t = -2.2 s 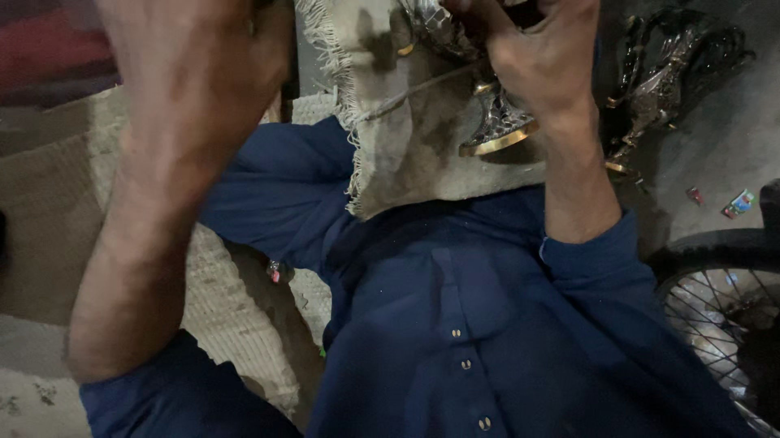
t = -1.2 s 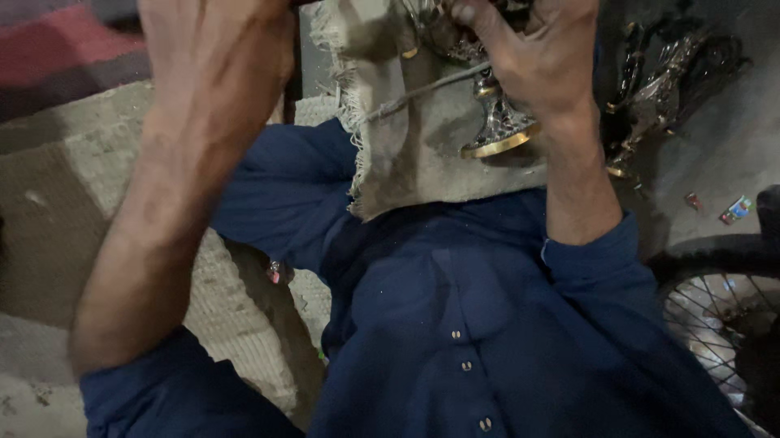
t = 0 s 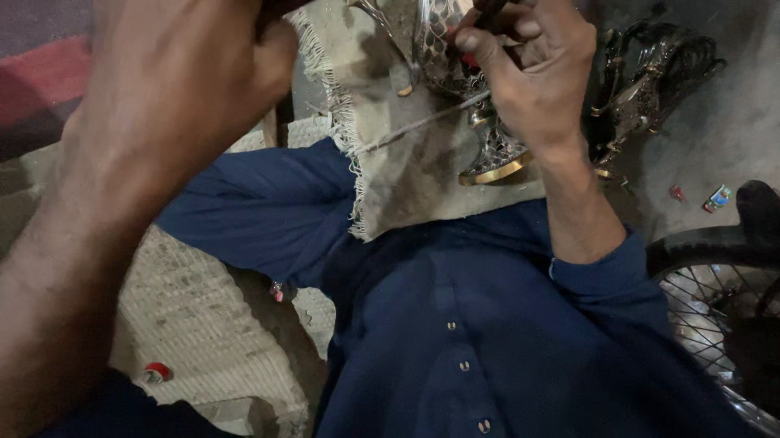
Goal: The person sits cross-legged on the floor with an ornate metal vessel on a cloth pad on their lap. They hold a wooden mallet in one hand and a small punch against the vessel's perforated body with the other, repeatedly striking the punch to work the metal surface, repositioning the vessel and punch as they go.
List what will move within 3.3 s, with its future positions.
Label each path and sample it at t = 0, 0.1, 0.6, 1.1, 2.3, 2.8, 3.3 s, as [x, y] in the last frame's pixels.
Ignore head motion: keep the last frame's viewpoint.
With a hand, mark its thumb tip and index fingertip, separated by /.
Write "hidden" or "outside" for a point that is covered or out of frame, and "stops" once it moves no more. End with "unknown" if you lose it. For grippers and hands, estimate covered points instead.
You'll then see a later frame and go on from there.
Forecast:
wooden mallet bar: [283, 6] [285, 1] outside hidden outside hidden hidden
small metal punch: [485, 15] [477, 10] [470, 2] outside [442, 5] outside hidden
left hand: [264, 20]/[266, 18] [255, 6]/[267, 13] outside outside outside/[206, 7] outside outside
right hand: [468, 27]/[477, 5] [463, 26]/[473, 0] [454, 18]/outside [448, 9]/outside [431, 22]/outside [419, 6]/outside outside

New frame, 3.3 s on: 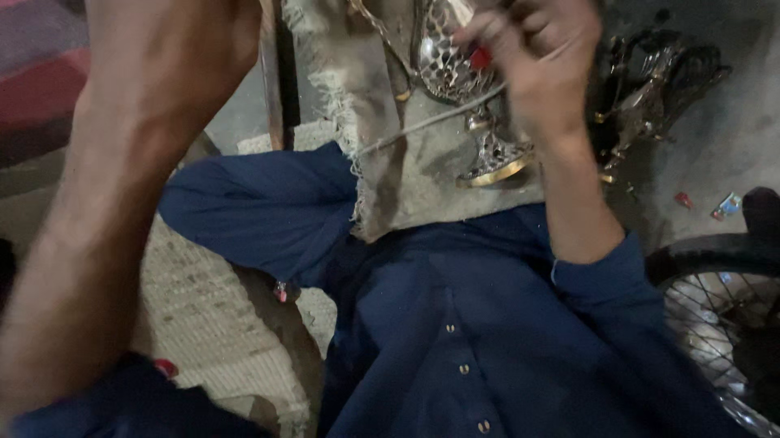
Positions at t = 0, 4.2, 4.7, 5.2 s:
wooden mallet bar: hidden [277, 119] [305, 99] [246, 117]
left hand: [238, 15]/[230, 23] [304, 151]/[270, 103] [300, 149]/[261, 109] [296, 145]/[254, 104]

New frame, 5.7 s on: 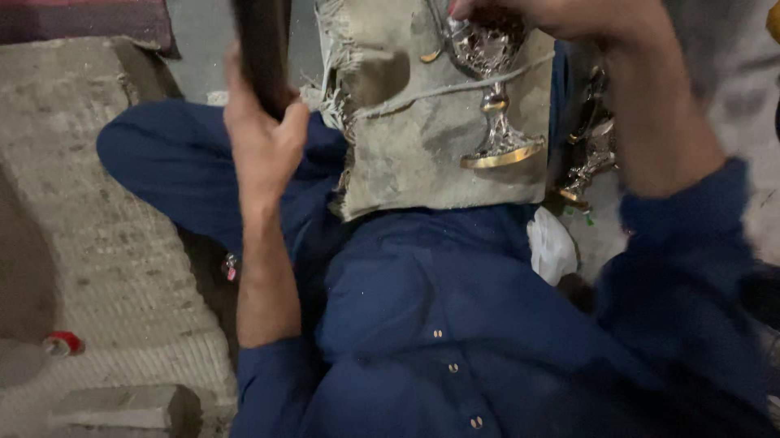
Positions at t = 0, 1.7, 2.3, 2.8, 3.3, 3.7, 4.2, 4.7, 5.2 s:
wooden mallet bar: [262, 43] [289, 9] [307, 6] outside outside outside outside outside outside
left hand: [293, 97]/[263, 42] [296, 31]/outside [311, 30]/outside [291, 25]/outside [301, 22]/outside [310, 14]/outside unknown
right hand: [470, 17]/[457, 21] [495, 1]/[491, 9] [488, 13]/[485, 19] [495, 12]/[490, 16] [495, 14]/[495, 20] [489, 19]/[497, 22] [516, 3]/[510, 7] outside/[520, 0] outside

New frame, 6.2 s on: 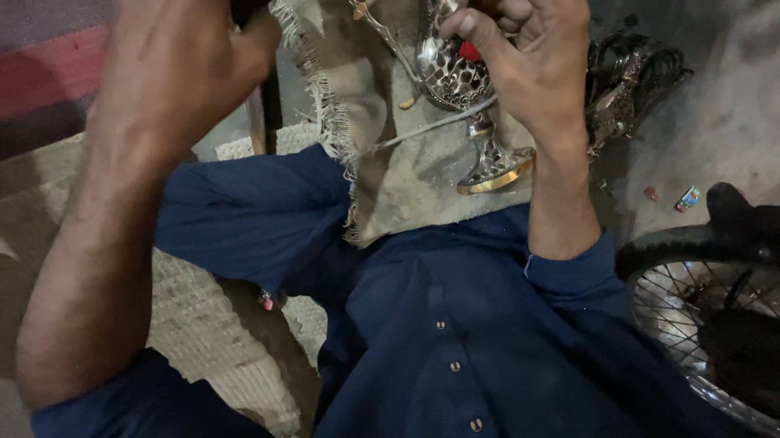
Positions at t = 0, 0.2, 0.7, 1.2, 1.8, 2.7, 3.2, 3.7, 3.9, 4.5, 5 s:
wooden mallet bar: [247, 10] [262, 7] hidden hidden hidden [234, 1] [179, 83] [203, 83] [246, 129] [277, 169] [305, 129]
small metal punch: [469, 7] [471, 8] [466, 5] [470, 6] [468, 3] hidden hidden hidden hidden [398, 57] [403, 53]
left hand: [238, 22]/[238, 23] [246, 20]/[247, 23] [267, 11]/[248, 34] outside/[256, 5] outside [242, 20]/outside [326, 106]/[283, 64] [301, 135]/[262, 90] [323, 185]/[279, 134] [329, 199]/[295, 185] [332, 175]/[283, 141]
right hand: [465, 12]/outside [462, 20]/outside [465, 17]/[467, 2] [466, 19]/outside [457, 17]/outside [500, 5]/[494, 4] [523, 13]/[521, 20] [440, 25]/[435, 32] [421, 63]/[399, 38] [392, 107]/[357, 96] [396, 114]/[370, 105]

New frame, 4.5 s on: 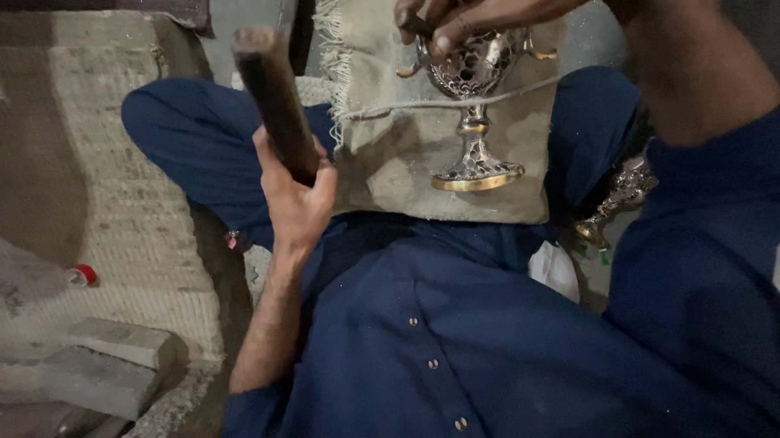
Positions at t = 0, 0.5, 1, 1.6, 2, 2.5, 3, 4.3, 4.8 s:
wooden mallet bar: [280, 107] [317, 75] [323, 62] [292, 61] [274, 61] [342, 51] [270, 51] [287, 74] [340, 55]
left hand: [322, 156]/[292, 128] [331, 132]/[289, 76] [329, 121]/[303, 54] [315, 117]/[288, 44] [307, 110]/[274, 42] [301, 102]/[272, 34] [299, 89]/[262, 24] [328, 116]/[269, 69] [310, 103]/[268, 36]
right hand: [394, 71]/[368, 52] [393, 77]/[375, 63] [422, 60]/[415, 51] [434, 62]/[414, 36] [453, 48]/[420, 29] [456, 44]/[421, 31] [456, 37]/[418, 30] [443, 48]/[408, 45] [440, 43]/[403, 39]

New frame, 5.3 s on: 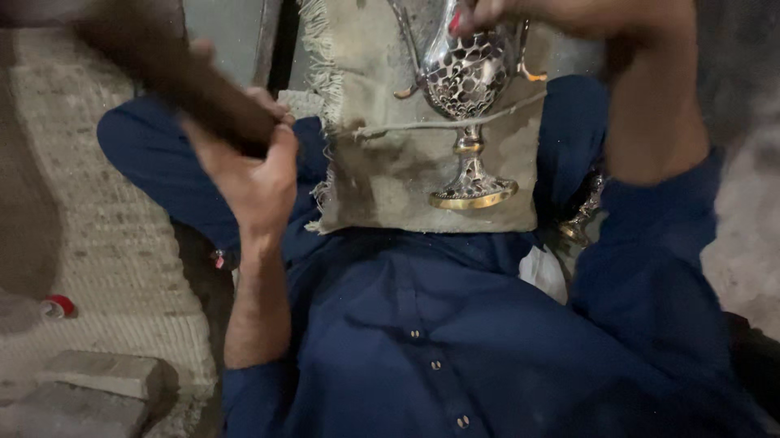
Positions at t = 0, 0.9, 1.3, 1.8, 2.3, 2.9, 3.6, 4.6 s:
wooden mallet bar: [189, 85] [300, 56] [307, 50] [278, 41] [353, 36] [288, 28] [368, 15] [290, 31]
small metal punch: [436, 51] [466, 28] [464, 28] [461, 28] [463, 30] [462, 29] [465, 32] [446, 19]
left hand: [284, 119]/[204, 75] [297, 121]/[271, 56] [295, 102]/[277, 23] [287, 93]/outside [279, 76]/outside [288, 73]/[290, 5] [283, 55]/outside [300, 84]/outside
right hand: [467, 19]/[450, 27] [473, 55]/[482, 44] [477, 49]/[482, 42] [469, 55]/[471, 47] [467, 56]/[470, 47] [464, 60]/[471, 42] [474, 58]/[472, 34] [464, 49]/[466, 30]

